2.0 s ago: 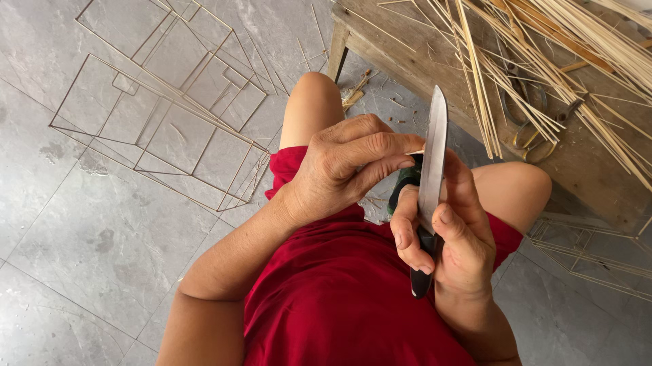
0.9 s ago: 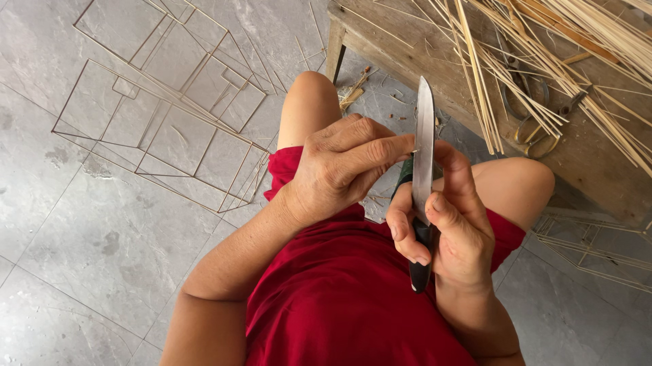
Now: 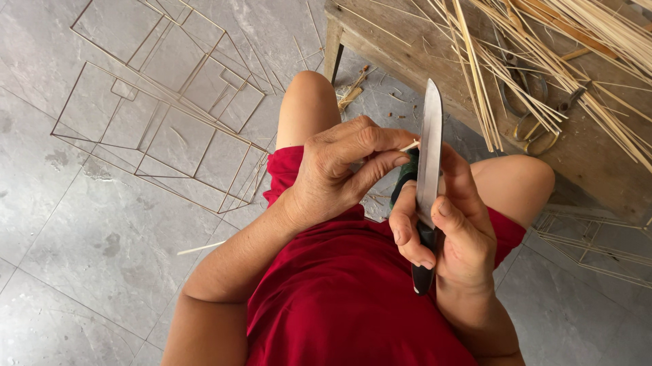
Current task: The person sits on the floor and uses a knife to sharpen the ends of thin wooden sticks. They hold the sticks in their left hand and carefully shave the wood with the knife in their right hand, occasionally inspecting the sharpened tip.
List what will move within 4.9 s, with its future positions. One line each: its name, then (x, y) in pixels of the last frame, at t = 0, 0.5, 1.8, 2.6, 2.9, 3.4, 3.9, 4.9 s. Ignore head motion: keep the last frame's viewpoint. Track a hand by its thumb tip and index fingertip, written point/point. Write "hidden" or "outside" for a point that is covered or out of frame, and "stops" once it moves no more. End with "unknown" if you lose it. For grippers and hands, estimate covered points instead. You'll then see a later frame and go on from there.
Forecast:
black-handled knife: (427, 190) (419, 188) (428, 178) (422, 174) (414, 174) (408, 175) (405, 175) (404, 172)
thin bamboo stick: (405, 148) (407, 146) (415, 143) (409, 137) (398, 140) (393, 136) (467, 77) (486, 61)
left hand: (408, 161)/(412, 141) (405, 157)/(408, 133) (416, 150)/(413, 140) (407, 148)/(409, 134) (397, 152)/(396, 154) (386, 148)/(393, 139) (382, 145)/(389, 140) (382, 139)/(391, 128)
right hand: (447, 198)/(426, 137) (439, 199)/(422, 138) (451, 185)/(432, 126) (443, 169)/(425, 123) (432, 168)/(407, 135) (421, 164)/(402, 129) (417, 156)/(395, 127) (414, 152)/(396, 123)

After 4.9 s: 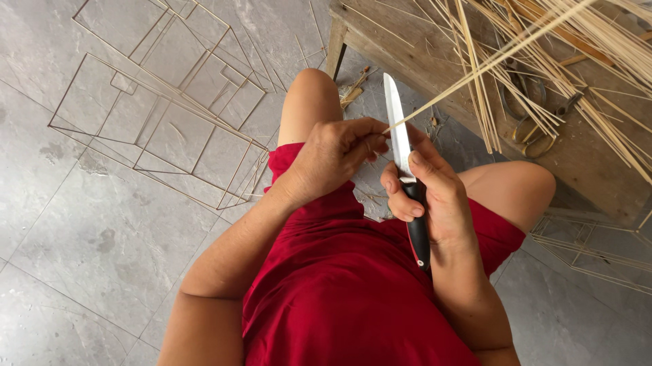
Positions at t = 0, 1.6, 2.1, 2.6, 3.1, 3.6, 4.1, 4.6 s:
black-handled knife: (405, 173) (404, 187) (446, 178) (418, 124) (348, 186) (368, 166) (392, 141) (360, 154)
thin bamboo stick: (489, 65) hidden outside (241, 98) (225, 117) (227, 124) (332, 61) (311, 115)
very thin bamboo sliver: hidden hidden hidden (269, 81) (256, 93) (238, 192) (198, 243) (208, 226)
right hand: (416, 153)/(398, 124) (391, 165)/(387, 149) (455, 155)/(436, 143) (399, 125)/(398, 107) (318, 166)/(312, 156) (355, 179)/(350, 182) (384, 147)/(378, 149) (354, 152)/(348, 153)

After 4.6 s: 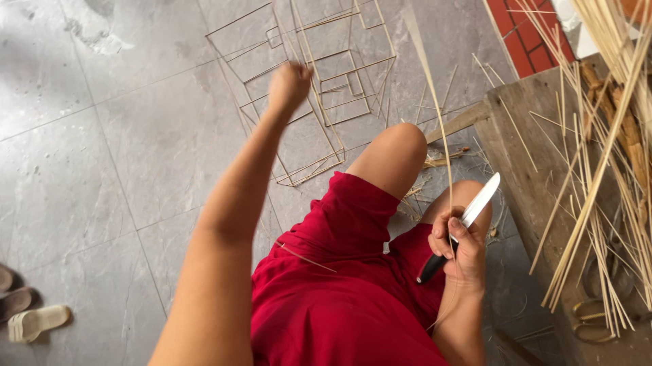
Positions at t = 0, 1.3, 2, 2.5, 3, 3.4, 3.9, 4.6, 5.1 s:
black-handled knife: (461, 226) (458, 224) (494, 251) (483, 244) (489, 238) (475, 240) (476, 282) (458, 281) (476, 285)
thin bamboo stick: (447, 163) (457, 160) (513, 154) (496, 174) (506, 154) (497, 144) (579, 176) (589, 249) (583, 261)
very thin bamboo sliver: (273, 168) (302, 158) (372, 120) (356, 102) (453, 108) stops
left hand: (312, 65)/(307, 75) (296, 160)/(286, 153) (356, 114)/(370, 114) (380, 103)/(385, 100) (398, 110)/(400, 96) (478, 181)/(499, 170) (422, 210)/(430, 210) (423, 245)/(423, 248) (428, 255)/(429, 254)
right hand: (456, 220)/(449, 215) (454, 213)/(448, 209) (486, 241)/(480, 236) (479, 236)/(471, 229) (474, 228)/(469, 225) (468, 230)/(456, 214) (478, 276)/(480, 245) (454, 271)/(458, 241) (471, 276)/(479, 251)

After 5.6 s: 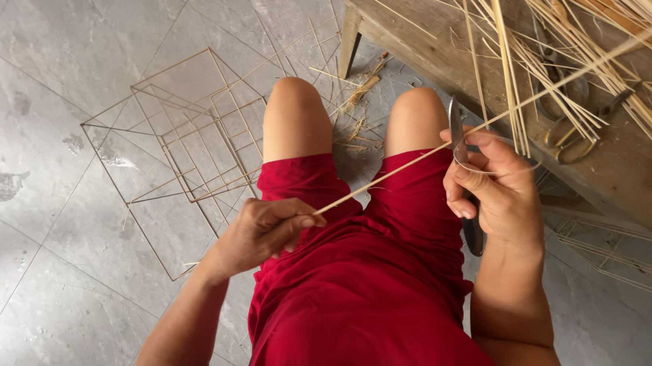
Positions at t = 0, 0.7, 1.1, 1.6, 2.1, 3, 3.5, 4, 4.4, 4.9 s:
black-handled knife: (464, 175) (479, 172) (491, 154) (478, 131) (397, 194) (452, 160) (521, 131) (425, 173) (443, 216) (410, 191)
thin bamboo stick: (479, 127) (449, 146) (380, 159) (293, 132) (346, 91) (409, 139) (368, 173) (161, 140) (71, 88) (289, 97)
left hand: (312, 219)/(321, 225) (301, 217)/(312, 214) (249, 221)/(261, 218) (198, 220)/(212, 216) (288, 184)/(305, 180) (293, 222)/(306, 221) (239, 228)/(253, 227) (96, 101)/(122, 86) outside (307, 106)/(316, 92)
right hand: (454, 167)/(444, 140) (475, 159)/(467, 133) (481, 136)/(471, 111) (469, 106)/(454, 87) (385, 185)/(365, 151) (444, 145)/(428, 119) (516, 105)/(507, 77) (426, 152)/(403, 128) (448, 220)/(421, 191) (411, 188)/(401, 117)

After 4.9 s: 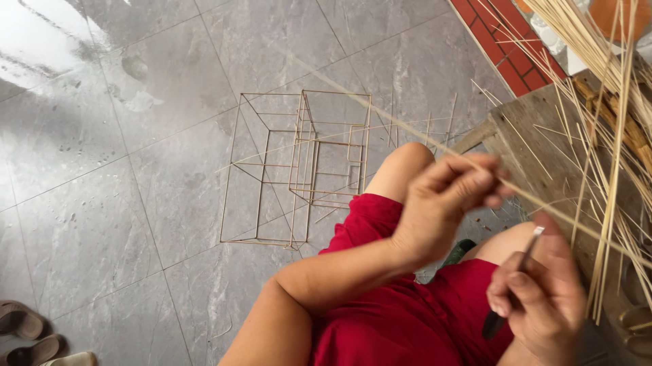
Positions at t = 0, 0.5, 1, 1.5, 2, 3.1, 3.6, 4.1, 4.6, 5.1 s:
black-handled knife: (514, 280) (560, 308) (557, 297) (511, 286) (511, 286) (588, 294) (639, 298) (491, 278) (501, 285) (548, 296)
thin bamboo stick: (464, 160) (489, 239) (555, 258) (531, 251) (528, 251) (443, 243) (359, 212) (452, 210) (469, 223) (470, 213)
left hand: (476, 173)/(486, 168) (482, 257)/(498, 250) (467, 250)/(469, 252) (439, 245)/(448, 247) (443, 252)/(448, 250) (358, 238)/(364, 238) (323, 218)/(330, 220) (432, 219)/(442, 219) (452, 230)/(461, 230) (441, 227)/(451, 215)
right hand: (520, 277)/(537, 221) (576, 295)/(579, 261) (559, 290)/(567, 247) (508, 271)/(508, 248) (511, 273)/(513, 248) (597, 269)/(595, 247) (648, 269)/(650, 256) (484, 266)/(491, 222) (512, 270)/(527, 234) (557, 286)/(594, 255)

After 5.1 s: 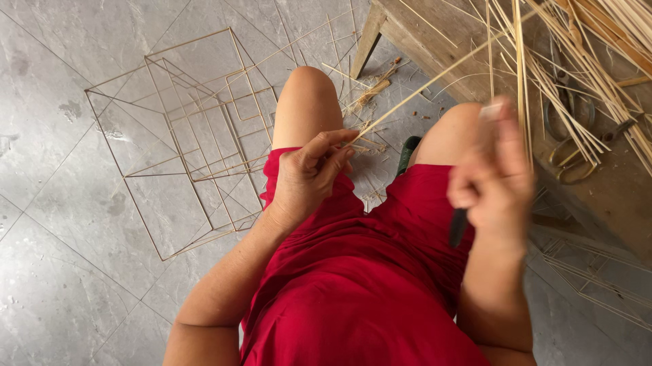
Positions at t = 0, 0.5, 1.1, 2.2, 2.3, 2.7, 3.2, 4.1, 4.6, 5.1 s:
black-handled knife: (475, 173) (411, 176) (496, 173) (455, 167) (464, 164) (504, 149) (542, 130) (422, 176) (415, 181) (437, 172)
thin bamboo stick: (372, 125) (391, 128) (358, 138) (431, 130) (426, 133) (378, 154) (339, 164) (371, 142) (387, 150) (409, 141)
left hand: (350, 153)/(355, 135) (359, 162)/(364, 140) (344, 155)/(358, 152) (334, 188)/(347, 183) (325, 189)/(337, 184) (294, 195)/(303, 191) (266, 194)/(275, 191) (341, 167)/(359, 174) (355, 174)/(365, 172) (344, 177)/(356, 171)
right hand: (479, 159)/(504, 110) (398, 167)/(404, 123) (505, 149)/(516, 108) (450, 148)/(440, 119) (464, 142)/(455, 114) (506, 120)/(506, 95) (553, 91)/(551, 76) (416, 163)/(402, 114) (405, 171)/(401, 128) (428, 158)/(428, 124)

